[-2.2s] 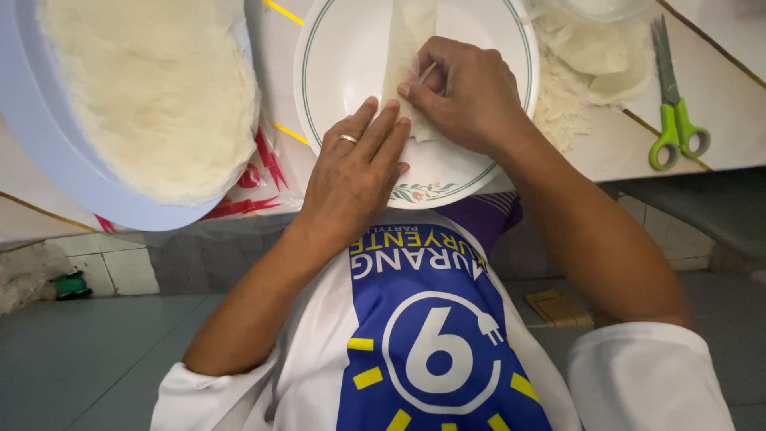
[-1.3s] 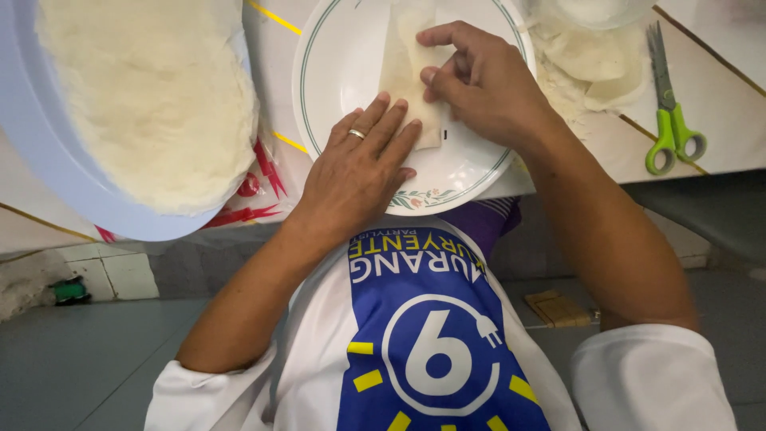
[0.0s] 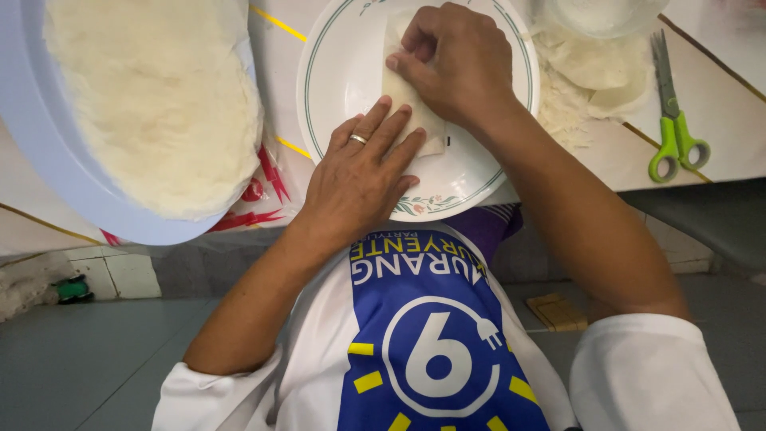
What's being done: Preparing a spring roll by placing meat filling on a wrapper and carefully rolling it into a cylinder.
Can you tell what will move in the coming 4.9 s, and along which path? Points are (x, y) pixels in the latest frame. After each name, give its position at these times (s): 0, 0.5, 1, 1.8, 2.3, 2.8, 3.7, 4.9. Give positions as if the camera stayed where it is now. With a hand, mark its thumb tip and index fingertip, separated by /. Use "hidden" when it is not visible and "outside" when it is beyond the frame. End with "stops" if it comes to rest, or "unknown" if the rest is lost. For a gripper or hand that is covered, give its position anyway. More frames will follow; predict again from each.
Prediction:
right hand: (394, 59)/(410, 58) (426, 12)/(432, 7) (430, 71)/(430, 43) (393, 129)/(388, 65) (447, 102)/(432, 21) (409, 153)/(389, 77) (426, 99)/(397, 30) (404, 139)/(378, 64)

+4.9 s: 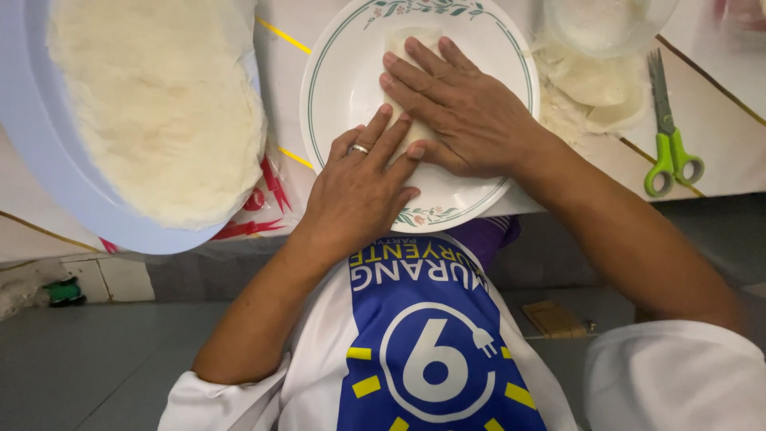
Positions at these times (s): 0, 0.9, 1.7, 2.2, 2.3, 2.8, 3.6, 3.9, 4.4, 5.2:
right hand: (408, 151)/(383, 78) (459, 116)/(428, 45) (411, 141)/(390, 71) (409, 126)/(397, 56) (425, 122)/(414, 45) (567, 72)/(589, 23) (419, 170)/(392, 100) (406, 139)/(384, 68) (422, 146)/(402, 58) (439, 163)/(426, 80)

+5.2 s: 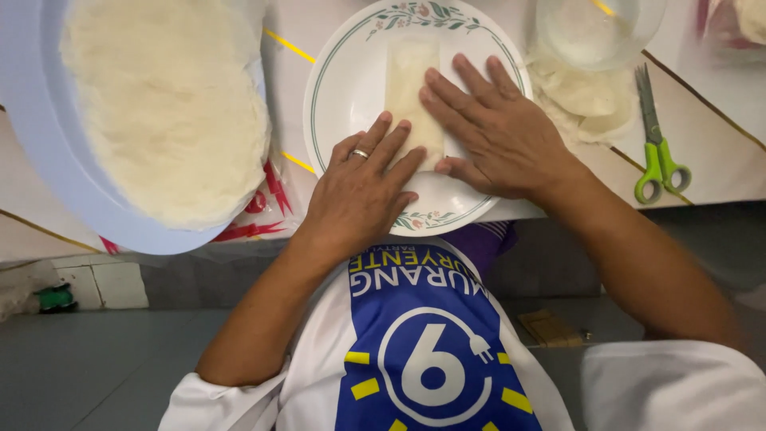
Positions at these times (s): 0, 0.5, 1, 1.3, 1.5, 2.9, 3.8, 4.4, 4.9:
right hand: (437, 165)/(425, 87) (420, 164)/(401, 92) (402, 134)/(377, 68) (437, 137)/(418, 43) (424, 176)/(407, 100) (443, 130)/(427, 42) (436, 190)/(427, 104) (433, 204)/(421, 125) (433, 211)/(426, 119)

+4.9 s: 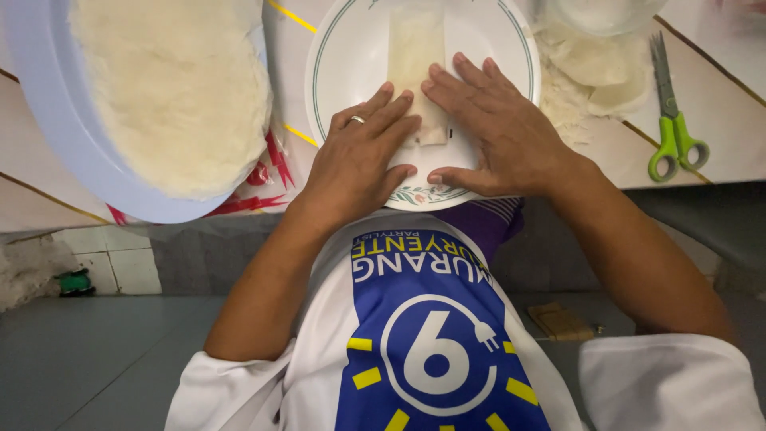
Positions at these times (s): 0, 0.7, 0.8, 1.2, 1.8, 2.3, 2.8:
left hand: (408, 172)/(417, 119) (408, 177)/(415, 103) (406, 177)/(413, 100) (373, 136)/(411, 102) (394, 120)/(411, 99) stops
right hand: (432, 181)/(426, 86) (418, 154)/(425, 129) (415, 153)/(422, 131) (407, 147)/(409, 125) (419, 135)/(424, 128) (402, 142)/(411, 120) (386, 142)/(394, 128)

